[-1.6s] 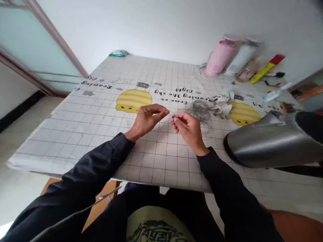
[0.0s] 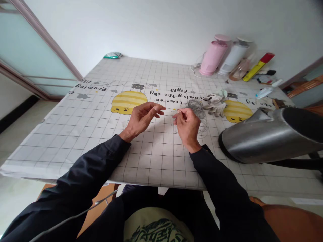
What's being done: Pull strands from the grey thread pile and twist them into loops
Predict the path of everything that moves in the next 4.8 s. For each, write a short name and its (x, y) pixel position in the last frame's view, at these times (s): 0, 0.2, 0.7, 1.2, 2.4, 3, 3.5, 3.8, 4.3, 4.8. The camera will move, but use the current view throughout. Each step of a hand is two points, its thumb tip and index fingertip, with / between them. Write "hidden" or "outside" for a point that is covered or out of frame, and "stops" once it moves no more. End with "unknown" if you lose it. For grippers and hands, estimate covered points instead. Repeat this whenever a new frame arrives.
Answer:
thin grey thread strand: (177, 112) (177, 113) (170, 115) (169, 115) (169, 115) (170, 112) (166, 109) (167, 108) (166, 111) (164, 109)
left hand: (162, 107)/(165, 110) (169, 113)/(169, 115) (167, 118)/(169, 119) (168, 120)/(167, 122) (165, 118)/(162, 121) (164, 112)/(161, 114) (153, 100)/(150, 110) (157, 106)/(145, 113) (153, 112)/(143, 116) (143, 108)/(135, 111)
right hand: (179, 110)/(178, 115) (181, 109)/(180, 113) (172, 116)/(169, 117) (168, 115)/(169, 116) (173, 111)/(175, 115) (177, 108)/(179, 112) (174, 111)/(175, 114) (179, 109)/(180, 112) (183, 107)/(184, 111) (187, 105)/(188, 109)

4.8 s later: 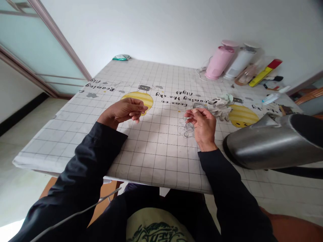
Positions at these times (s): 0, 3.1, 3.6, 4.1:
thin grey thread strand: (170, 110) (183, 124) (176, 107) (169, 113)
left hand: (150, 108)/(141, 112) (147, 227)/(153, 213) (160, 109)/(157, 102) (156, 113)/(155, 116)
right hand: (193, 108)/(193, 111) (192, 68)/(198, 74) (186, 105)/(186, 111) (181, 112)/(181, 119)

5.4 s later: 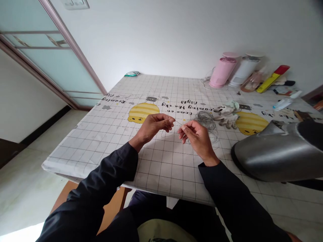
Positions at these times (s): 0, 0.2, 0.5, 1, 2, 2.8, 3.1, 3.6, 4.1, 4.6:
thin grey thread strand: (179, 123) (178, 122) (175, 123) (179, 124) (174, 127) (175, 128) (175, 129) (176, 129) (179, 125) (178, 123)
left hand: (174, 120)/(173, 124) (173, 117)/(172, 122) (173, 118)/(172, 123) (172, 124)/(176, 120) (172, 130)/(175, 129) (171, 131)/(176, 132) (172, 132)/(176, 134) (174, 133)/(177, 137) (170, 121)/(169, 111) (172, 124)/(171, 119)
right hand: (181, 125)/(183, 130) (179, 124)/(181, 128) (176, 124)/(176, 128) (178, 124)/(178, 127) (176, 129)/(173, 133) (176, 131)/(174, 133) (176, 132)/(174, 134) (177, 130)/(175, 132) (178, 124)/(178, 130) (180, 123)/(178, 129)

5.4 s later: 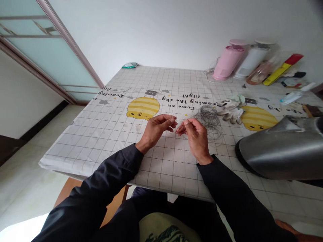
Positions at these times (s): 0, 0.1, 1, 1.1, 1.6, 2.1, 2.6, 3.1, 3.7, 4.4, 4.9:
right hand: (185, 119)/(181, 126) (184, 120)/(180, 126) (186, 119)/(184, 128) (186, 119)/(183, 127) (187, 119)/(184, 127) (188, 118)/(184, 126) (185, 120)/(186, 121) (188, 123)/(188, 126) (187, 123)/(187, 125) (188, 122)/(189, 124) (189, 121)/(190, 123)

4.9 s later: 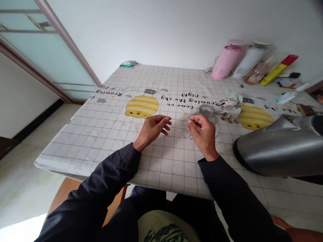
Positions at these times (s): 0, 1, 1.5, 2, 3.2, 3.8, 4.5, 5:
left hand: (172, 117)/(172, 122) (175, 125)/(172, 131) (173, 121)/(171, 125) (175, 124)/(174, 132) (174, 120)/(172, 126) (179, 131)/(182, 130) (178, 131)/(178, 133) (178, 131)/(171, 137)
right hand: (188, 120)/(189, 122) (191, 120)/(192, 124) (189, 120)/(190, 122) (190, 120)/(191, 122) (190, 121)/(190, 123) (182, 124)/(182, 124) (181, 122)/(182, 124) (181, 122)/(183, 130)

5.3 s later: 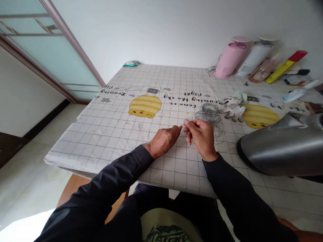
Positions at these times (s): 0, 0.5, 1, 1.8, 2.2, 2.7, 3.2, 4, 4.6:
thin grey thread strand: (183, 124) (184, 123) (182, 123) (187, 123) (185, 105) (178, 94) (181, 94) (193, 127) (193, 127)
left hand: (182, 130)/(175, 137) (181, 123)/(179, 132) (177, 117)/(175, 127) (160, 107)/(167, 115) (167, 112)/(171, 120) (170, 115)/(173, 126) (169, 114)/(171, 125) (164, 108)/(165, 118) (168, 111)/(168, 121)
right hand: (184, 120)/(186, 128) (188, 123)/(186, 122) (185, 122)/(184, 126) (192, 116)/(191, 119) (185, 92)/(186, 94) (176, 88)/(178, 86) (179, 88)/(181, 86) (200, 131)/(198, 134) (201, 143)/(201, 146)

